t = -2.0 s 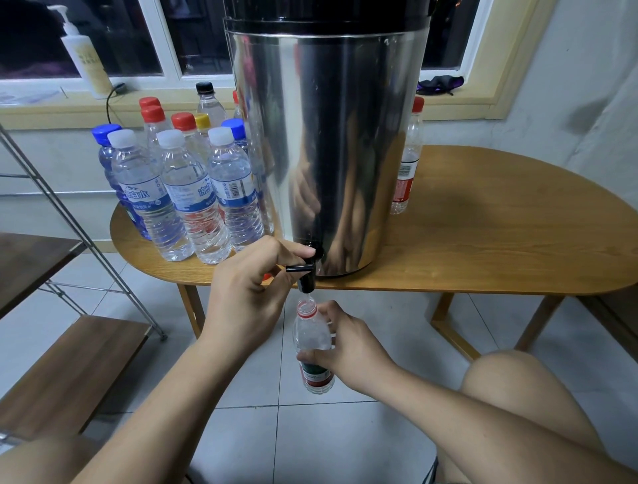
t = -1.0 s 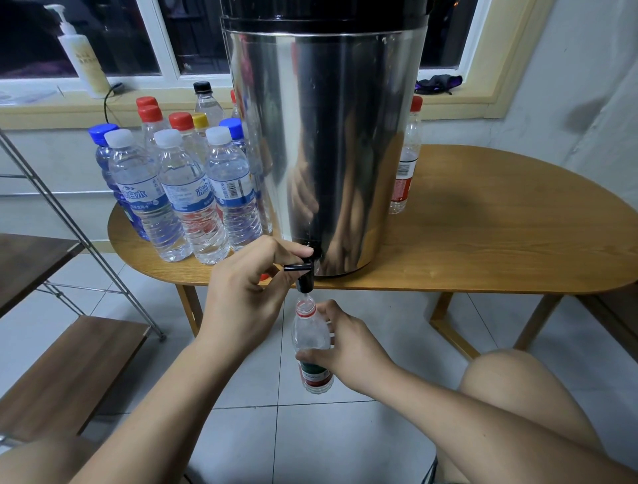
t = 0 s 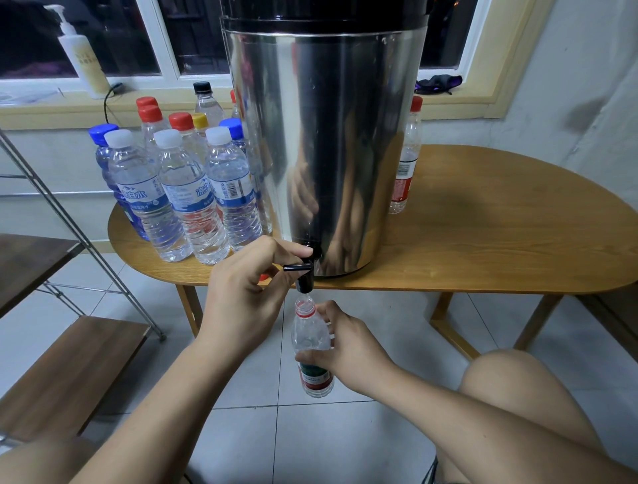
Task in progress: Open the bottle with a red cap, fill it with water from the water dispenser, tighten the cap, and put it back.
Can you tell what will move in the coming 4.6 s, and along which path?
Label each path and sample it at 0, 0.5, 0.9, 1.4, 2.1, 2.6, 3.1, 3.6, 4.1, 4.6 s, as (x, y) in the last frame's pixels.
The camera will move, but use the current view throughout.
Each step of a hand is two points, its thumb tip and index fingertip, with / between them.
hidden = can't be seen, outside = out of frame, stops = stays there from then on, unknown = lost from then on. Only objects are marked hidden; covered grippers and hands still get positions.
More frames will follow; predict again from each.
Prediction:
clear plastic bottle with green and red label: (314, 351) (314, 351) (313, 352) (314, 351) (314, 351) (314, 351) (315, 352) (317, 353) (312, 362) (314, 370)
red bottle cap: (265, 275) (265, 275) (265, 275) (265, 275) (265, 275) (265, 275) (262, 270) (288, 307) (296, 315) (298, 325)
black dispenser tap lever: (298, 266) (297, 266) (298, 267) (298, 266) (298, 267) (299, 245) stops
left hand: (283, 272)/(296, 262) (282, 272)/(296, 263) (283, 272)/(297, 262) (281, 275)/(295, 263) (282, 272)/(294, 263) (289, 256)/(290, 238) (270, 279)/(272, 266) (301, 314)/(290, 304) (310, 322)/(302, 311) (305, 335)/(315, 316)
right hand: (296, 356)/(311, 316) (296, 356)/(311, 316) (296, 357)/(311, 316) (295, 356)/(311, 316) (296, 355)/(311, 314) (298, 355)/(312, 314) (297, 358)/(311, 317) (300, 362)/(314, 319) (295, 371)/(308, 330) (296, 379)/(303, 333)

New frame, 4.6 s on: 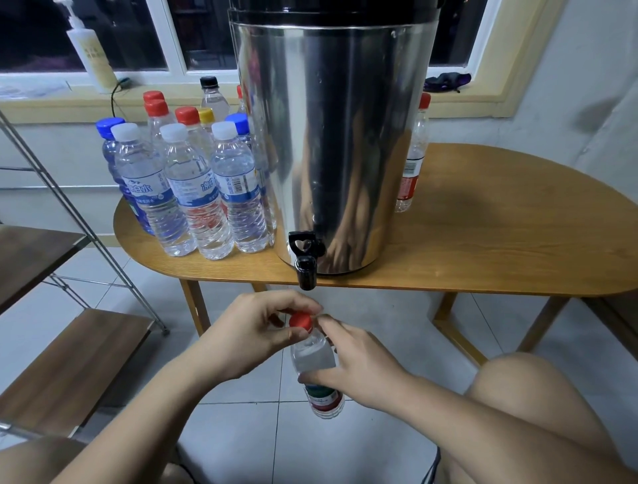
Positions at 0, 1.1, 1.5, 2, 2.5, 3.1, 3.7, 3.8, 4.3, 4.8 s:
clear plastic bottle with green and red label: (316, 367) (322, 360) (321, 360) (328, 359) (336, 347) (323, 325) (260, 261) (244, 249) (241, 211) (239, 200)
red bottle cap: (301, 321) (296, 319) (292, 318) (306, 314) (338, 297) (373, 290) (291, 212) (240, 190) (224, 143) (222, 135)
left hand: (308, 332)/(319, 313) (312, 333)/(309, 320) (312, 334)/(302, 318) (313, 349)/(307, 308) (344, 399)/(331, 334) (320, 372)/(314, 314) (276, 300)/(247, 251) (268, 287)/(234, 243) (263, 240)/(228, 218) (259, 230)/(218, 230)
right hand: (298, 375)/(306, 330) (299, 377)/(322, 343) (298, 378)/(324, 348) (302, 374)/(323, 337) (314, 360)/(330, 323) (322, 335)/(327, 307) (329, 318)/(334, 296) (329, 317)/(334, 296) (324, 319)/(328, 304) (333, 306)/(336, 298)

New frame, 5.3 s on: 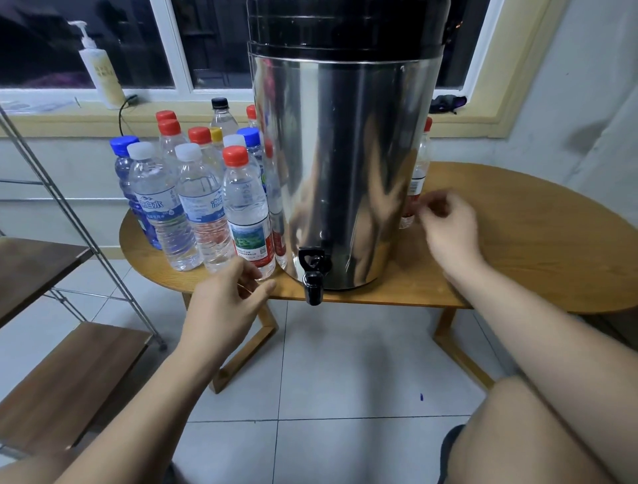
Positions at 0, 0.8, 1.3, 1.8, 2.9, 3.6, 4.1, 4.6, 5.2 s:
clear plastic bottle with red and white label: (419, 178) (422, 178) (417, 250) (342, 342) (338, 369) (338, 364) (334, 366) (333, 363) (327, 364)
red bottle cap: (428, 124) (436, 120) (440, 181) (341, 286) (302, 325) (300, 322) (275, 287) (281, 292) (281, 292)
left hand: (272, 281)/(257, 282) (283, 289)/(267, 285) (288, 292)/(276, 287) (287, 297)/(282, 292) (319, 323)/(293, 327) (311, 317)/(304, 312) (284, 295)/(280, 282) (280, 258)/(283, 252) (309, 269)/(309, 259)
right hand: (417, 207)/(420, 206) (407, 187)/(431, 174) (398, 273)/(422, 240) (333, 369)/(346, 326) (314, 381)/(324, 325) (313, 378)/(326, 327) (315, 369)/(331, 326) (312, 366)/(331, 321) (308, 370)/(325, 323)

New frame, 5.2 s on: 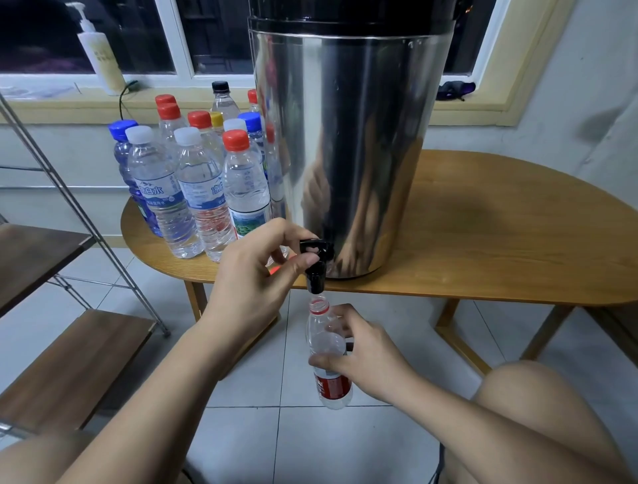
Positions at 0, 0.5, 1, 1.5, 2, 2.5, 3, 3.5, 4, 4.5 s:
black dispenser tap lever: (314, 247) (312, 264) (310, 263) (305, 280) stops
left hand: (310, 256)/(310, 246) (304, 268)/(302, 267) (303, 265)/(299, 265) (288, 269)/(291, 275) (307, 292)/(299, 285) (307, 292)/(301, 283) (308, 293)/(301, 282) stops

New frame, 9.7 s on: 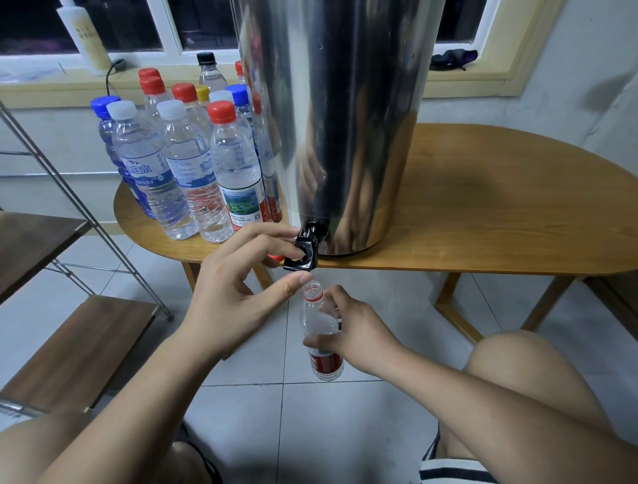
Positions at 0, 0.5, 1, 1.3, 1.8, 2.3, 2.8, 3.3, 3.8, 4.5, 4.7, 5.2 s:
left hand: (303, 273)/(296, 258) (300, 271)/(296, 234) (290, 264)/(300, 232) (290, 263)/(301, 227) (301, 267)/(299, 228) (310, 275)/(295, 228) (307, 273)/(300, 241) stops

